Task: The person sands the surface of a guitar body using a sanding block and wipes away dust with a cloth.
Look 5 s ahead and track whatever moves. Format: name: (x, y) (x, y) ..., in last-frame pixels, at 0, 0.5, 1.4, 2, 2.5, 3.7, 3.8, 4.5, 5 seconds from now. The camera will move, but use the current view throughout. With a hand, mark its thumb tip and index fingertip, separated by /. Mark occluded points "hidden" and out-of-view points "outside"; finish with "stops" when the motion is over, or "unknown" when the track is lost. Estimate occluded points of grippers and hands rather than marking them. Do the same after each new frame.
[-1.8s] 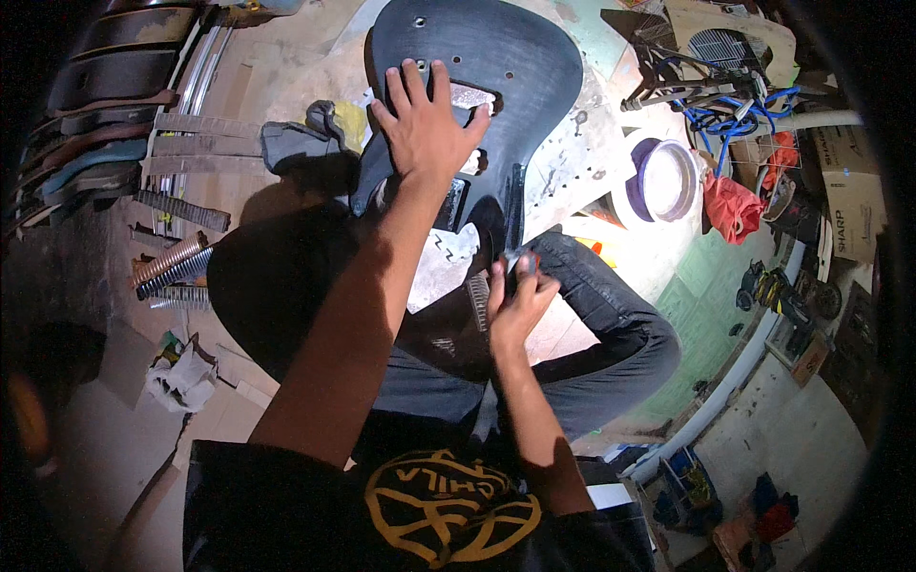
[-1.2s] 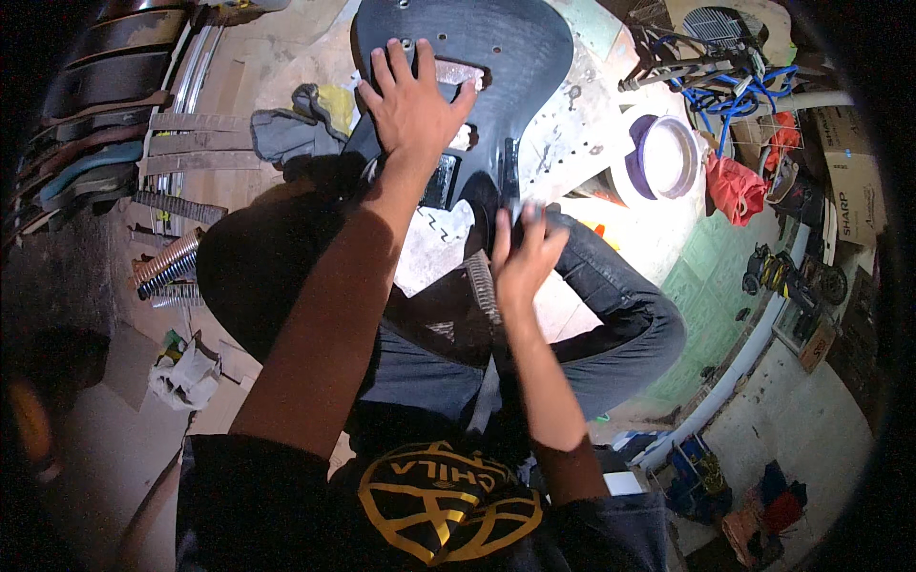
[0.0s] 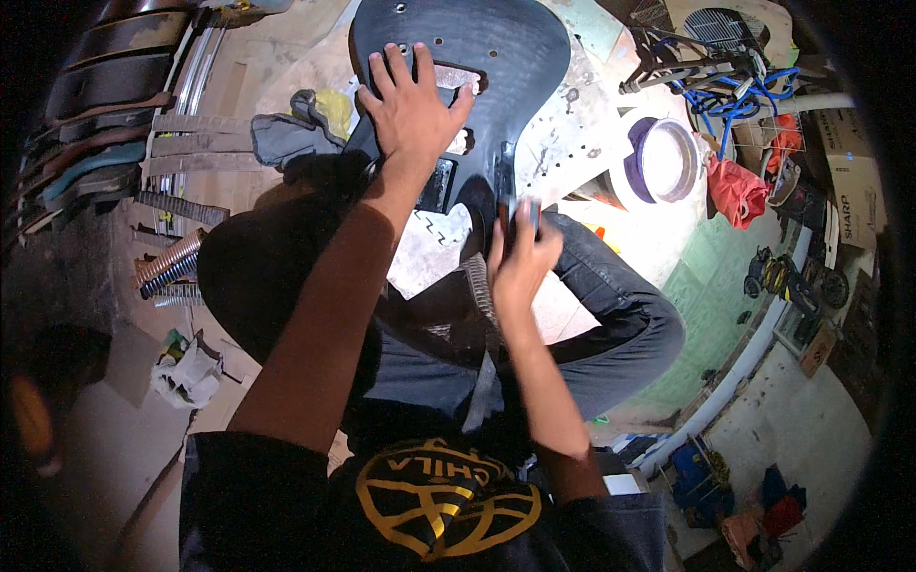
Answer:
orange sanding block with sandpaper: (521, 216) (523, 219) (524, 178) (518, 221) (511, 257) (521, 155) (520, 184) (519, 230) (527, 221)
right hand: (500, 230)/(527, 207) (505, 219)/(524, 194) (509, 198)/(524, 175) (509, 235)/(528, 212) (505, 257)/(521, 235) (512, 183)/(523, 154) (509, 204)/(522, 176) (505, 237)/(525, 217) (511, 234)/(532, 215)

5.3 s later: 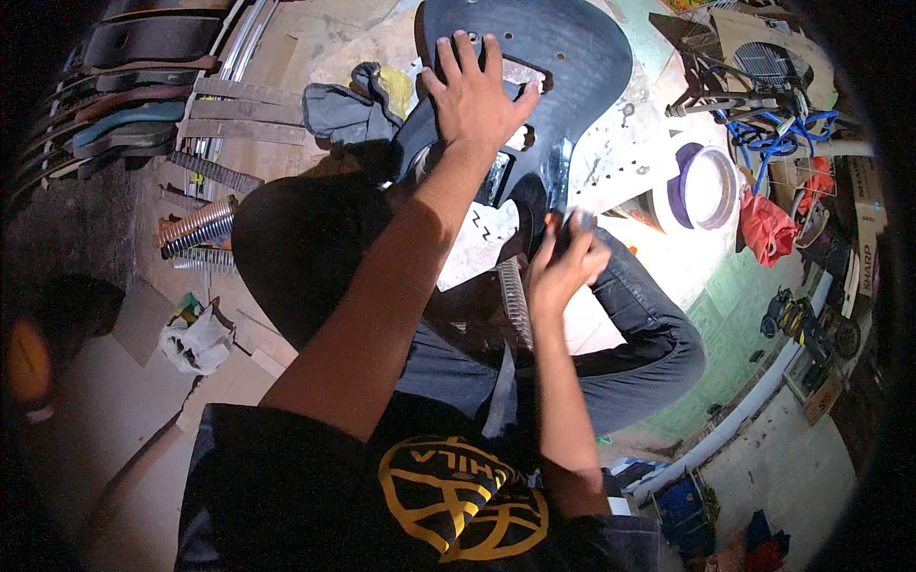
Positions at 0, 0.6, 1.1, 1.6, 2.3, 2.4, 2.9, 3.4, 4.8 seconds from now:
orange sanding block with sandpaper: (570, 225) (557, 233) (576, 168) (559, 221) (578, 277) (579, 277) (574, 270) (592, 268) (605, 277)
yellow and grey cloth: (356, 106) (356, 106) (356, 106) (356, 106) (364, 82) (393, 71) (521, 98) (518, 167) (433, 193)
left hand: (527, 86)/(486, 38) (529, 86)/(488, 37) (531, 89)/(490, 41) (528, 87)/(488, 38) (400, 66)/(376, 45) (453, 65)/(439, 33) (527, 172)/(558, 142) (514, 237)/(546, 217) (586, 157)/(591, 97)
right hand: (552, 234)/(578, 218) (550, 233)/(571, 216) (559, 187)/(578, 171) (543, 229)/(561, 209) (599, 274)/(584, 255) (600, 273)/(586, 254) (593, 268)/(583, 250) (615, 268)/(604, 250) (623, 284)/(616, 258)

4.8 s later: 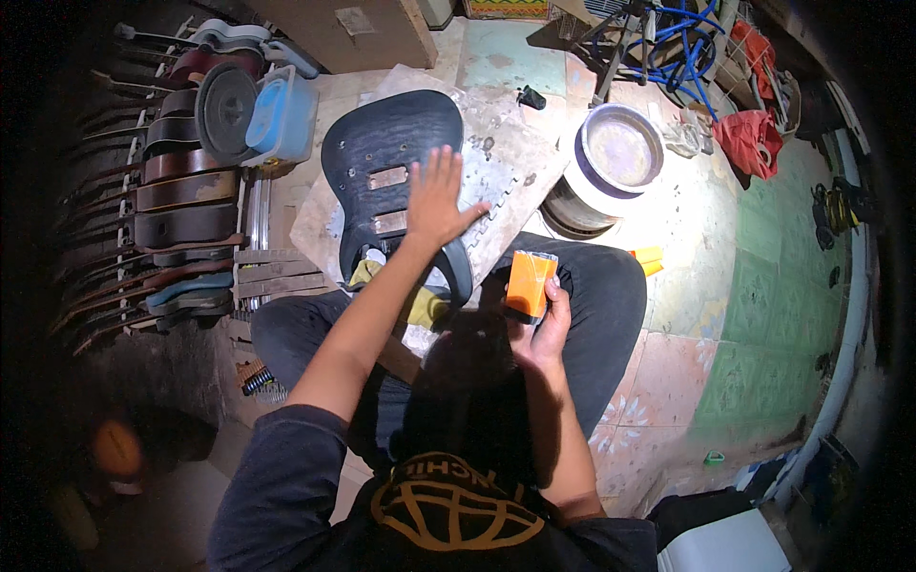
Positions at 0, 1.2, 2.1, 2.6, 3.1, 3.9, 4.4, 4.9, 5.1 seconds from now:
orange sanding block with sandpaper: (528, 286) (491, 306) (478, 293) (487, 300) (491, 304) (495, 305) (517, 289) (466, 236) (460, 247)
left hand: (484, 201)/(456, 155) (471, 292)/(470, 286) (470, 283)/(473, 268) (476, 290)/(479, 276) (478, 294)/(484, 281) (480, 298)/(476, 284) (423, 238)/(403, 224) (396, 198)/(353, 186) (389, 192)/(341, 192)
right hand: (549, 283)/(532, 265) (513, 284)/(495, 281) (496, 298)/(485, 285) (515, 285)/(491, 283) (503, 290)/(488, 289) (498, 298)/(502, 288) (504, 290)/(533, 273) (468, 246)/(472, 221) (461, 250)/(455, 225)

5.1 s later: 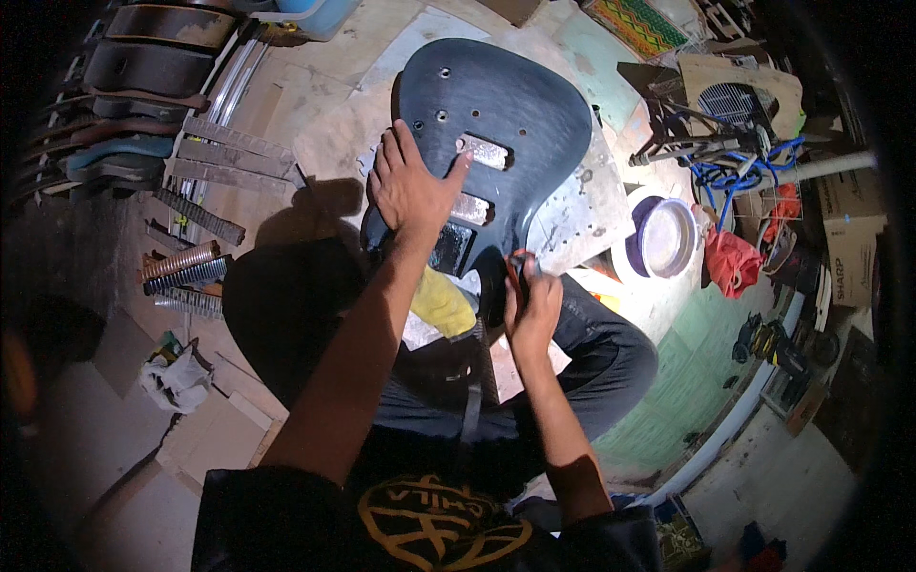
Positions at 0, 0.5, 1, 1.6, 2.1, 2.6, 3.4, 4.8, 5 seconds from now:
orange sanding block with sandpaper: (520, 267) (522, 206) (517, 260) (515, 253) (500, 215) (515, 254) (523, 276) (521, 258) (485, 352)
right hand: (516, 269)/(529, 246) (514, 235)/(526, 209) (508, 261)/(521, 237) (507, 266)/(523, 239) (500, 220)/(505, 201) (507, 263)/(521, 242) (513, 286)/(532, 269) (508, 271)/(530, 255) (480, 353)/(499, 338)

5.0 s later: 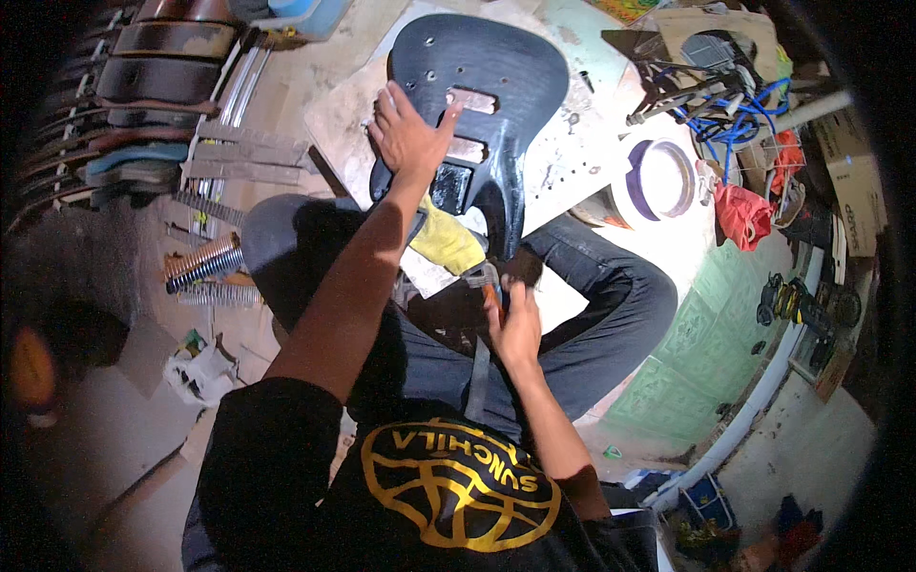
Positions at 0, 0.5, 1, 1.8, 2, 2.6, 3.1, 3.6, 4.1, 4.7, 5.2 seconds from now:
orange sanding block with sandpaper: (497, 296) (550, 272) (547, 268) (549, 268) (553, 269) (546, 270) (542, 271) (539, 275) (540, 275) (540, 272) (527, 282)
yellow and grey cloth: (447, 240) (422, 215) (449, 158) (477, 218) (462, 235) (412, 243) stops
left hand: (452, 109)/(386, 85) (450, 245)/(417, 215) (476, 154)/(471, 128) (494, 262)/(513, 242) (478, 287)/(478, 272) (467, 212)/(436, 201) (540, 213)/(544, 154) (511, 102)/(493, 56) (507, 243)/(524, 208) (521, 243)/(536, 199) (556, 65)/(549, 36)
right hand: (492, 298)/(509, 280) (552, 270)/(567, 264) (553, 266)/(563, 262) (555, 261)/(564, 258) (559, 263)/(564, 258) (556, 266)/(556, 260) (547, 266)/(553, 263) (554, 269)/(549, 266) (548, 268)/(553, 266) (551, 264)/(548, 263) (538, 273)/(538, 273)

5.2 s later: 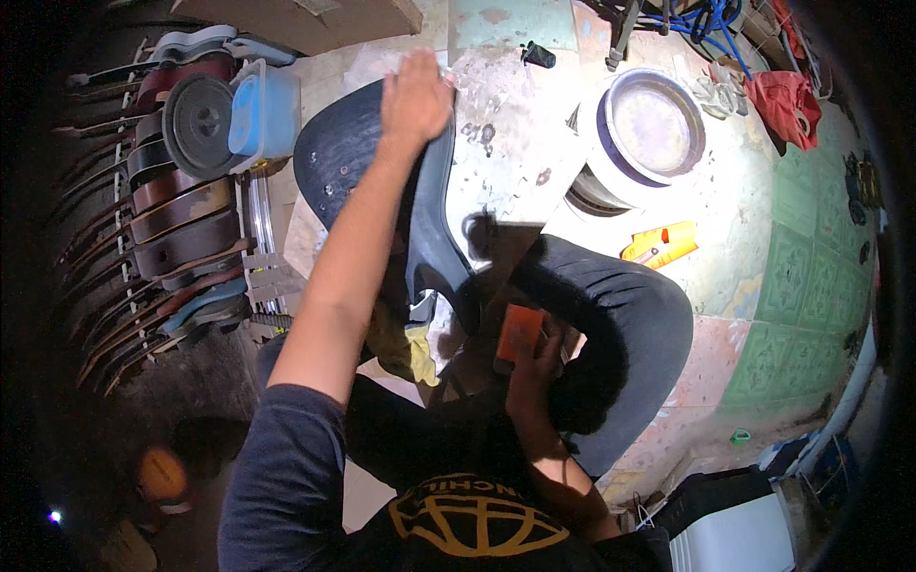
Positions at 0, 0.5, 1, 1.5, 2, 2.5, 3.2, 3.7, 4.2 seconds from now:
orange sanding block with sandpaper: (520, 335) (518, 332) (530, 322) (549, 316) (547, 308) (556, 307) (549, 306) stops
left hand: (447, 80)/(423, 53) (314, 196)/(299, 194) (411, 208)/(374, 178) (491, 281)/(481, 239) (512, 340)/(525, 303) (500, 292)/(478, 244) (498, 312)/(442, 264) (504, 319)/(450, 250) (515, 377)/(494, 303)
right hand: (522, 326)/(539, 315) (524, 325)/(538, 313) (524, 317)/(550, 299) (538, 313)/(568, 294) (540, 307)/(567, 288) (545, 305)/(573, 288) (542, 303)/(568, 286) stops

